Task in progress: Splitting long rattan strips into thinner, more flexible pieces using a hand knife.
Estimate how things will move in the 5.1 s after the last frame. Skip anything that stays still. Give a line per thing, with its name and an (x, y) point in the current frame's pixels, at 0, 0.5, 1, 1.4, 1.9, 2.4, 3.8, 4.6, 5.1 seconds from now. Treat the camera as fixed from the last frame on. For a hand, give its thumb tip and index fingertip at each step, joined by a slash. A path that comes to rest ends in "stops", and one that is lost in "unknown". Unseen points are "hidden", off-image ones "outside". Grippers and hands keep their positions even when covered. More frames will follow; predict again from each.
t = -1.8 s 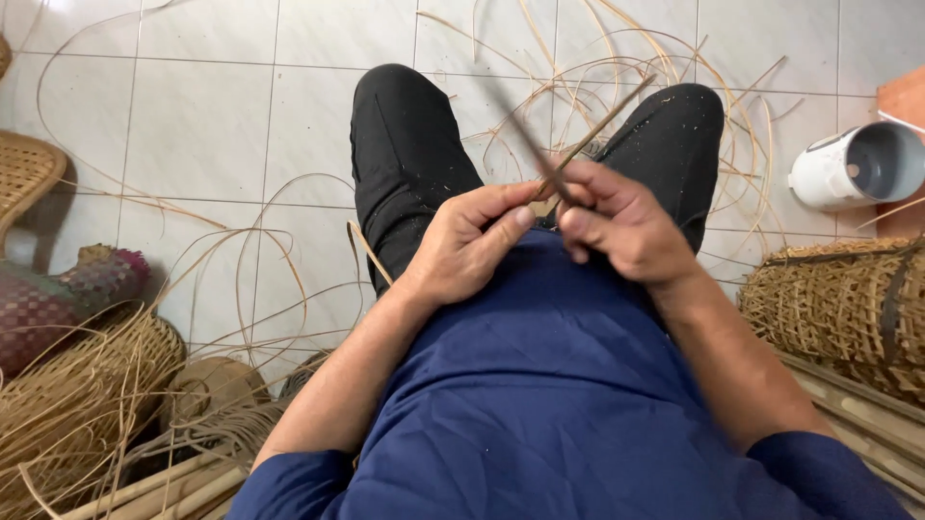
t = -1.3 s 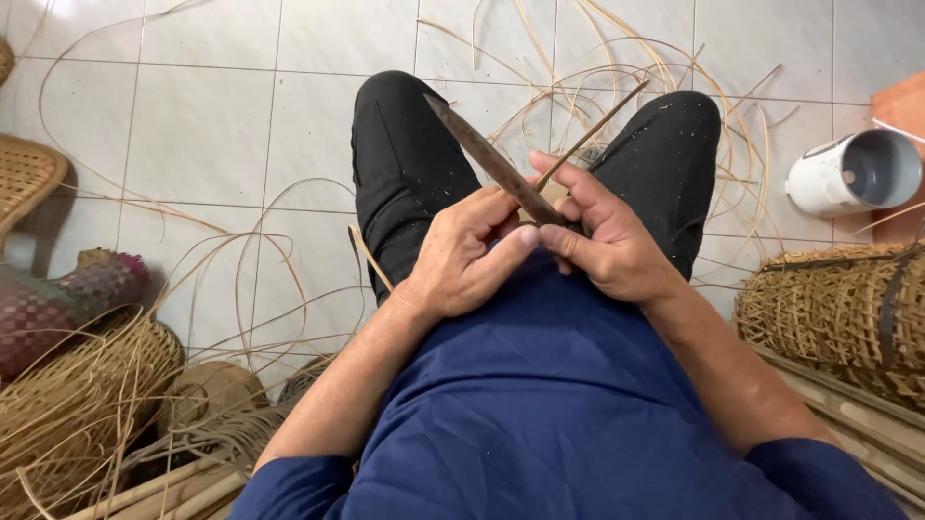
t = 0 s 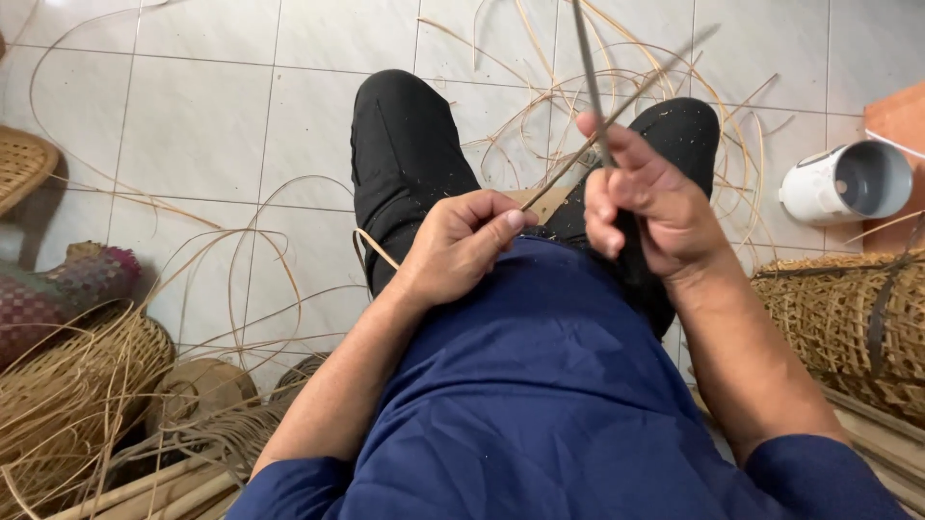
hand knife with dark handle: (603, 137) (612, 226) (512, 186) (616, 226) (618, 221) (604, 245) (527, 177) (588, 248) (620, 217)
long thin rattan strip: (564, 172) (555, 176) (560, 175) (554, 165) (557, 166) (554, 172) (565, 172) (546, 164) (551, 159)
left hand: (520, 215)/(527, 225) (521, 212)/(524, 212) (515, 208)/(522, 217) (511, 210)/(519, 222) (510, 209)/(519, 204) (515, 208)/(522, 204) (518, 212)/(519, 223) (507, 203)/(517, 204) (509, 207)/(520, 211)
right hand: (612, 189)/(585, 122) (597, 203)/(571, 136) (563, 248)/(535, 191) (594, 200)/(568, 134) (598, 204)/(570, 141) (575, 228)/(549, 156) (563, 236)/(532, 177) (557, 224)/(535, 172) (600, 182)/(580, 117)

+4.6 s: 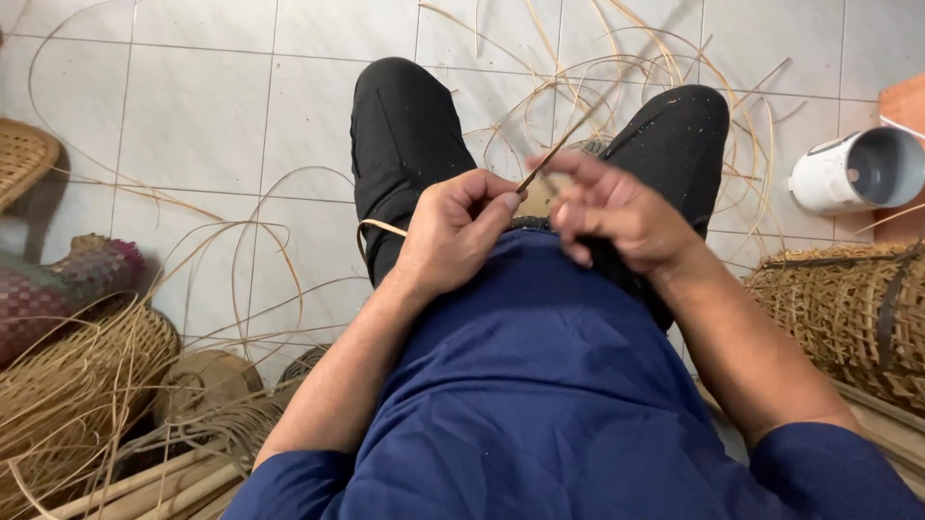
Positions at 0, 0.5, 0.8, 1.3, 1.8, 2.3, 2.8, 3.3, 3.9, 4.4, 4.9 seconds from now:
hand knife with dark handle: (593, 243) (626, 211) (619, 219) (616, 118) (553, 143) (505, 171) (501, 175) (501, 173) (501, 178) (507, 172) (646, 86)
long thin rattan strip: (549, 156) (554, 151) (554, 158) (569, 155) (568, 157) (553, 151) (561, 154) stops
left hand: (509, 197)/(520, 197) (511, 201)/(522, 205) (519, 203)/(531, 176) (541, 205)/(545, 173) (519, 210)/(534, 196) (531, 204)/(546, 213) (536, 191)/(536, 225) (537, 196)/(541, 217) (533, 205)/(528, 217) (527, 179)/(538, 201) (518, 199)/(535, 211)
right hand: (561, 218)/(538, 164) (605, 175)/(585, 106) (603, 184)/(580, 118) (625, 164)/(590, 110) (575, 208)/(557, 145) (542, 230)/(525, 154) (539, 232)/(538, 159) (541, 228)/(548, 148) (543, 234)/(540, 151) (545, 231)/(518, 167) (646, 131)/(626, 74)

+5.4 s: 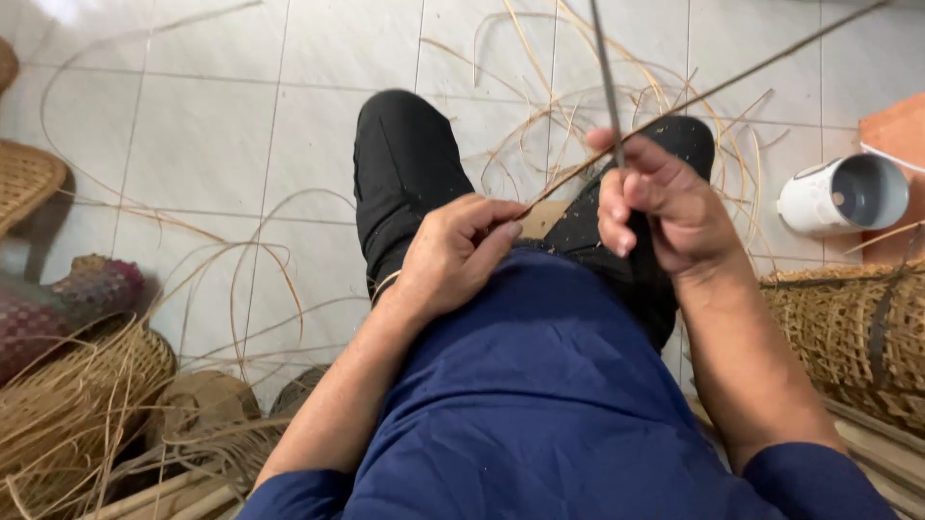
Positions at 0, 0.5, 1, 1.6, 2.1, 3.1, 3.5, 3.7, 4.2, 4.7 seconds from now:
hand knife with dark handle: (614, 123) (610, 236) (585, 266) (587, 266) (541, 170) (598, 258) (542, 167) (622, 133) (552, 152) (574, 136)
left hand: (513, 224)/(524, 211) (512, 225)/(522, 215) (515, 220)/(525, 214) (510, 215)/(518, 212) (515, 218)/(519, 207) (515, 206)/(526, 192) (522, 210)/(533, 194) (507, 220)/(522, 202) (510, 213)/(521, 193) (501, 218)/(512, 207)
right hand: (625, 186)/(596, 135) (590, 206)/(565, 149) (551, 243)/(531, 189) (553, 243)/(528, 179) (571, 224)/(547, 165) (578, 226)/(547, 163) (577, 225)/(546, 162) (631, 165)/(595, 122) (579, 209)/(545, 160) (593, 190)/(562, 145)

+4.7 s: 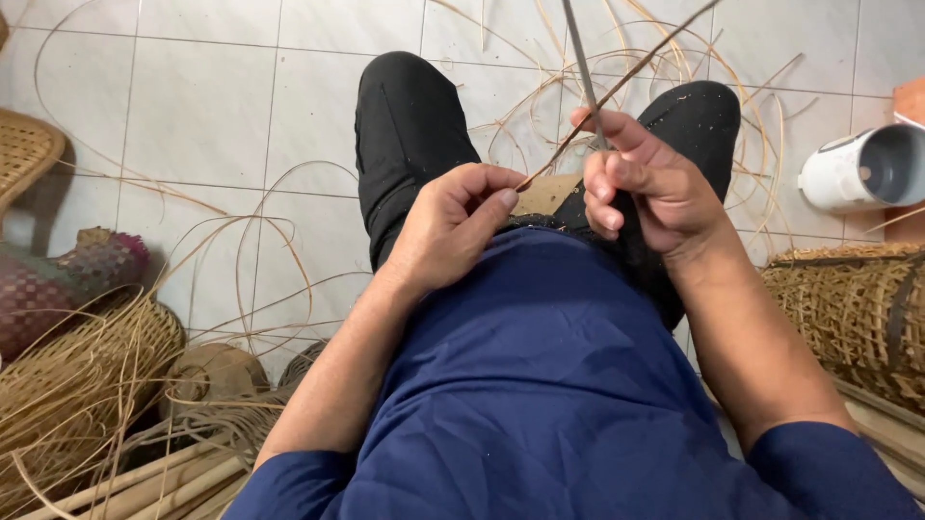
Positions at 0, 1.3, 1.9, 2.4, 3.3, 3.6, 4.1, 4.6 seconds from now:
hand knife with dark handle: (593, 104) (522, 166) (620, 133) (698, 107) (633, 215) (623, 122) (597, 160) (581, 135)
long thin rattan strip: (556, 155) (569, 186) (537, 331) (210, 130) (567, 160) (574, 165) (557, 171) (559, 178)
left hand: (512, 194)/(524, 182) (524, 206)/(543, 189) (518, 232)/(490, 249) (243, 146)/(184, 96) (529, 198)/(538, 190) (530, 203)/(540, 204) (511, 213)/(518, 215) (516, 220)/(521, 224)
right hand: (611, 164)/(579, 114) (565, 230)/(542, 164) (679, 84)/(707, 24) (682, 145)/(687, 103) (620, 178)/(606, 118) (628, 182)/(616, 117) (604, 224)/(591, 147) (589, 191)/(587, 128)

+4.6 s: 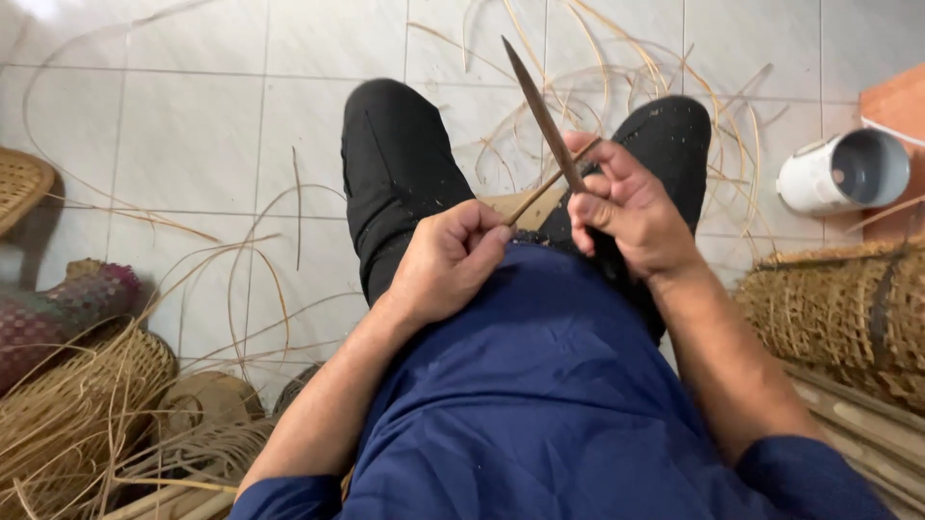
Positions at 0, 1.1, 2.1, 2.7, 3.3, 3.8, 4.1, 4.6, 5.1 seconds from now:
hand knife with dark handle: (558, 149) (498, 192) (567, 153) (536, 209) (577, 199) (664, 137) (599, 223) (602, 237) (612, 134)
long thin rattan strip: (539, 191) (543, 202) (541, 229) (550, 193) (542, 183) (542, 193) (549, 184) stops
left hand: (500, 233)/(505, 236) (536, 220)/(534, 230) (525, 230)/(533, 223) (518, 217)/(524, 210) (510, 214)/(516, 209) (508, 223)/(513, 221) (513, 219)/(519, 215) (511, 220)/(516, 220) (513, 221)/(519, 222)
right hand: (569, 202)/(564, 141) (536, 239)/(536, 169) (588, 212)/(571, 158) (567, 237)/(532, 195) (591, 237)/(563, 174) (666, 151)/(640, 100) (591, 214)/(566, 160) (585, 227)/(559, 166) (621, 187)/(599, 121)

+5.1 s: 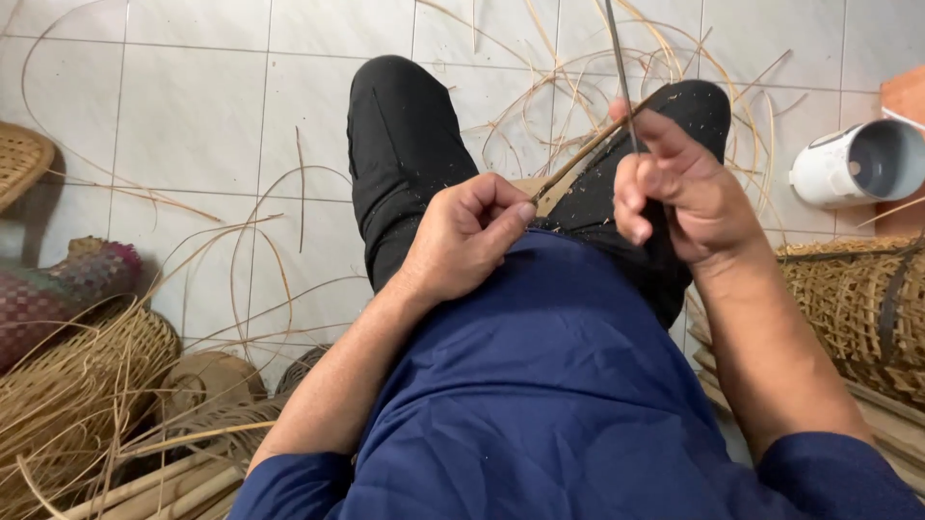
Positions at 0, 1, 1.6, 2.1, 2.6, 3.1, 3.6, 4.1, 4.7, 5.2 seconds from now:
hand knife with dark handle: (630, 123) (637, 116) (690, 113) (628, 125) (577, 149) (532, 168) (515, 182) (525, 164) (535, 166) (657, 217)
long thin rattan strip: (564, 172) (562, 174) (562, 169) (559, 186) (571, 177) (573, 173) (566, 183) (550, 196) (556, 198) (562, 171)
left hand: (524, 211)/(529, 213) (526, 210)/(517, 224) (515, 211)/(516, 214) (508, 225)/(507, 229) (545, 197)/(565, 184) (530, 206)/(547, 207) (560, 211)/(552, 221) (544, 204)/(536, 209) (537, 208)/(540, 208) (512, 210)/(512, 220)
right hand: (637, 179)/(617, 109) (633, 160)/(639, 91) (666, 172)/(667, 99) (625, 184)/(626, 128) (582, 205)/(577, 136) (567, 223)/(591, 135) (559, 235)/(573, 141) (561, 227)/(572, 147) (564, 227)/(563, 150) (637, 182)/(614, 117)

